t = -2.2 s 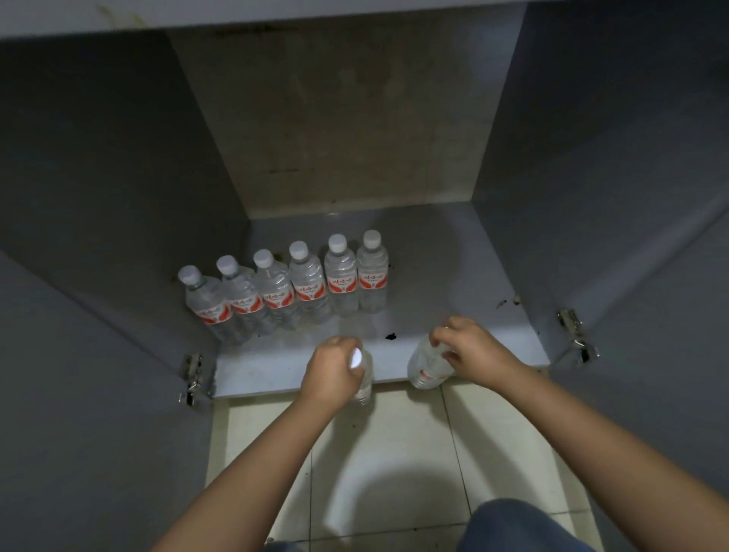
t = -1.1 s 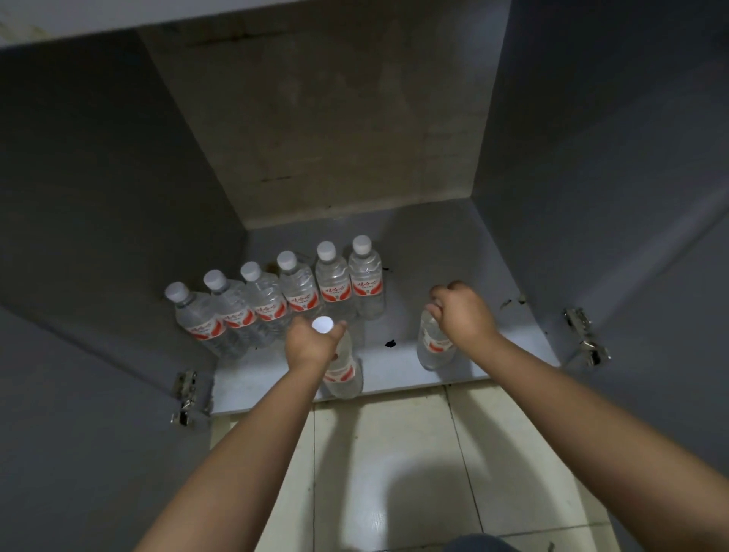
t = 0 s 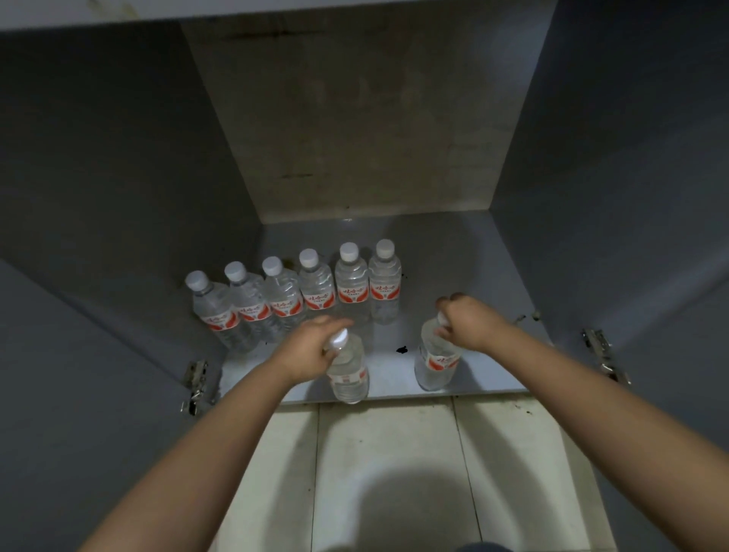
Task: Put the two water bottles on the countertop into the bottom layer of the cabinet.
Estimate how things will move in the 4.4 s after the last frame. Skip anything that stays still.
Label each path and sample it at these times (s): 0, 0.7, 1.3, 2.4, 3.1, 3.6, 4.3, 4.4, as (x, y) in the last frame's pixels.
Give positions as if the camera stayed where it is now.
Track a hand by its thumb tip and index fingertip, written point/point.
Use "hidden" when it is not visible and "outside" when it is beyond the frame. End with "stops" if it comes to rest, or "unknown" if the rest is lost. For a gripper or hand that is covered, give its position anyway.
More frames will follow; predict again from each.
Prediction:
clear water bottle with red label: (347, 369) (355, 359) (437, 289) (432, 271) (424, 241) stops
clear water bottle with red label: (437, 355) (441, 354) (475, 289) (457, 272) (471, 230) stops
left hand: (337, 349)/(351, 315) (349, 332)/(350, 310) (417, 266)/(420, 246) (414, 273)/(415, 250) unknown
right hand: (435, 326)/(443, 310) (444, 330)/(433, 305) (478, 270)/(470, 247) (456, 274)/(454, 247) unknown

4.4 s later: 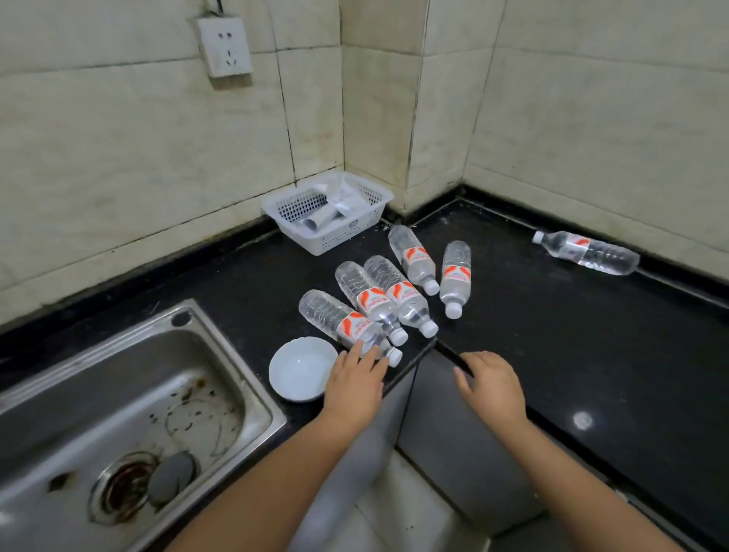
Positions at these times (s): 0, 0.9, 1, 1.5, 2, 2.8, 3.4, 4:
clear water bottle with red label: (346, 324) (338, 320) (333, 317) (360, 292) (512, 410) outside outside outside
clear water bottle with red label: (399, 294) (398, 292) (403, 295) (443, 305) (670, 458) outside outside outside
left hand: (377, 374)/(384, 342) (382, 364)/(377, 375) (375, 350)/(372, 356) (366, 274)/(359, 258) (581, 392)/(553, 355) outside outside outside
right hand: (460, 392)/(466, 378) (425, 335)/(423, 324) (433, 337)/(429, 325) (464, 287)/(454, 271) outside outside outside outside

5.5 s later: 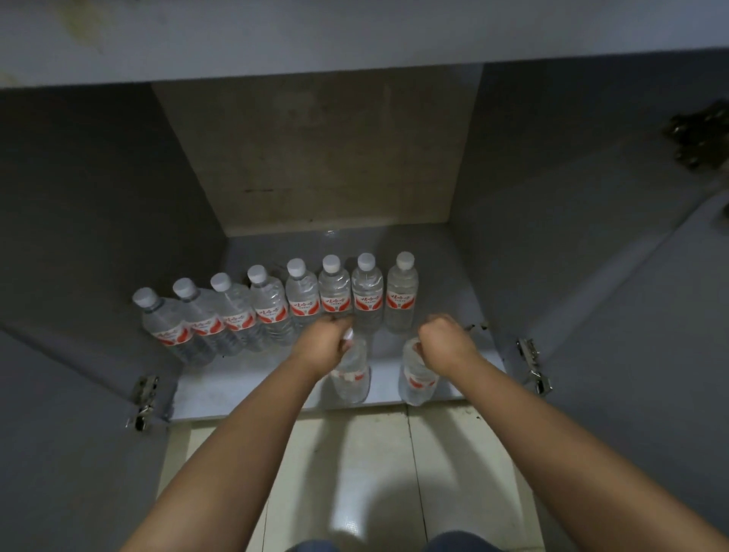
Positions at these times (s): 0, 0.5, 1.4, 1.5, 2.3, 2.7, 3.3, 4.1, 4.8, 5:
clear water bottle with red label: (351, 369) (342, 368) (347, 366) (347, 366) (453, 304) (449, 296) (449, 291) (437, 258) stops
clear water bottle with red label: (418, 372) (411, 372) (413, 369) (414, 368) (478, 311) (467, 305) (467, 296) (480, 253) stops
left hand: (350, 338)/(350, 313) (337, 339)/(340, 311) (341, 341)/(342, 318) (340, 338)/(341, 316) (443, 301)/(435, 313) (433, 286)/(429, 294) (447, 280)/(445, 247) outside/(60, 351) unknown
right hand: (422, 339)/(422, 330) (406, 342)/(415, 332) (427, 345)/(409, 347) (414, 348)/(396, 332) (483, 348)/(484, 317) (480, 281)/(477, 263) (470, 277)/(473, 242) (163, 343)/(225, 282) unknown

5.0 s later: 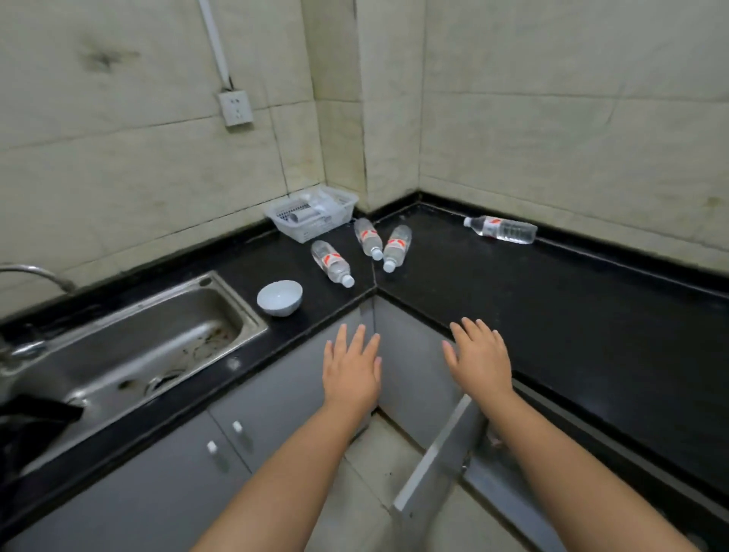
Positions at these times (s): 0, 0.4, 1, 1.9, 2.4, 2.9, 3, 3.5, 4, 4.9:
clear water bottle with red label: (331, 262) (331, 262) (331, 262) (362, 306) (396, 354) (573, 527) outside (581, 542) (542, 526) (537, 519)
clear water bottle with red label: (396, 246) (396, 246) (396, 246) (404, 264) (484, 375) outside outside outside (576, 551) (576, 550)
left hand: (377, 350)/(375, 324) (340, 303)/(335, 283) (347, 288)/(351, 274) (335, 268)/(338, 255) (407, 312)/(395, 303) (588, 477)/(579, 448) (613, 505)/(605, 476) outside/(564, 534) (536, 513)/(539, 496) (536, 496)/(554, 491)
right hand: (447, 372)/(455, 350) (409, 306)/(415, 292) (386, 266)/(389, 257) (408, 263)/(409, 252) (483, 320)/(494, 305) (679, 512)/(687, 492) (708, 542)/(711, 516) outside outside/(594, 549) (584, 535)/(591, 517)

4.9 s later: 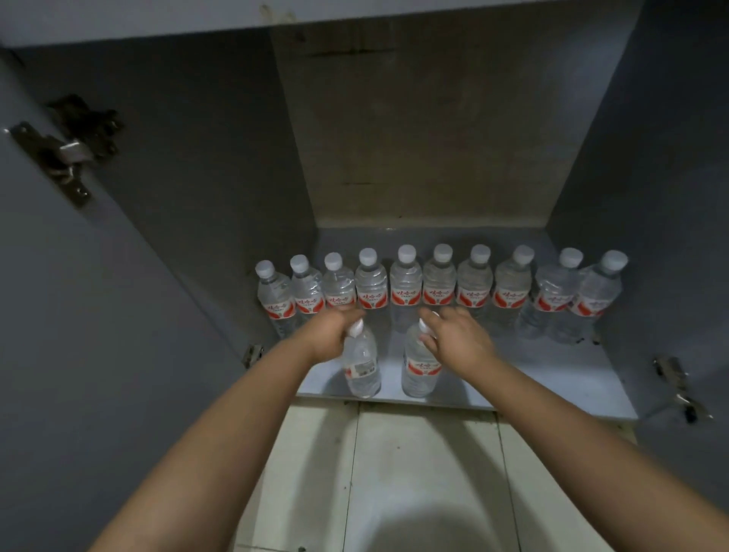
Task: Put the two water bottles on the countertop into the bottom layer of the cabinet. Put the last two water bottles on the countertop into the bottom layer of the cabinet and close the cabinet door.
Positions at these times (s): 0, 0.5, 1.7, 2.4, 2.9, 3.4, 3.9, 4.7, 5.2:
clear water bottle with red label: (361, 362) (356, 361) (349, 368) (282, 334) (278, 329) (270, 325) stops
clear water bottle with red label: (421, 361) (412, 361) (409, 361) (309, 328) (303, 322) stops
left hand: (343, 330)/(365, 304) (358, 317)/(340, 305) (332, 336)/(334, 306) (264, 308)/(268, 290) (271, 312)/(258, 285) (247, 331)/(258, 298) unknown
right hand: (420, 331)/(418, 302) (412, 328)/(399, 301) (409, 333)/(396, 305) (302, 303)/(298, 280) (308, 322)/(301, 284) (295, 310)/(302, 278) unknown

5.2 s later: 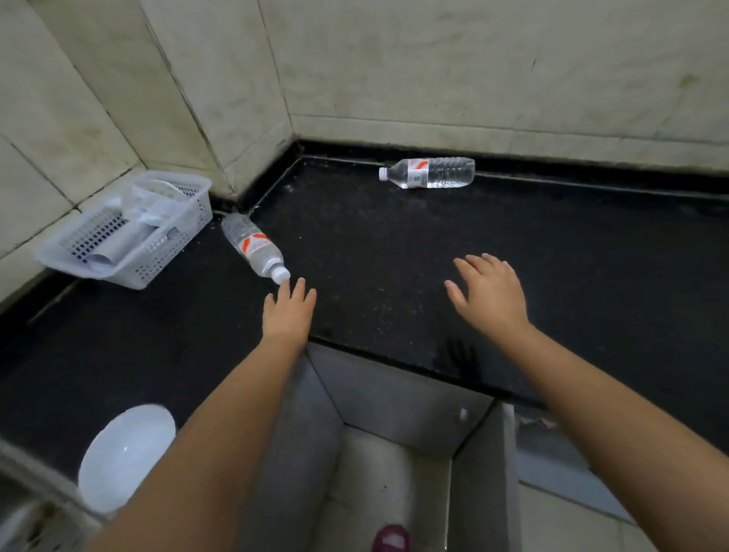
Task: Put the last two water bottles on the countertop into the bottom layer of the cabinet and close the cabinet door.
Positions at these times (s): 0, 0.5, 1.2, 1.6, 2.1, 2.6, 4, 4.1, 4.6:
clear water bottle with red label: (254, 246) (252, 238) (292, 233) (293, 230) (371, 308) outside (582, 506) (581, 500) (575, 493)
clear water bottle with red label: (429, 173) (429, 173) (428, 173) (436, 205) (571, 394) outside (621, 508) stops
left hand: (295, 316)/(309, 279) (285, 282)/(287, 268) (351, 234)/(354, 223) (352, 233)/(356, 222) (425, 327)/(439, 304) outside/(718, 484) (586, 495)/(571, 479) (586, 488)/(571, 474) (578, 482)/(574, 453)
right hand: (451, 283)/(460, 260) (408, 236)/(415, 222) (403, 189)/(393, 159) (406, 214)/(402, 192) (527, 364)/(542, 330) outside (627, 521)/(628, 483) (623, 515)/(623, 479) (622, 491)/(624, 478)

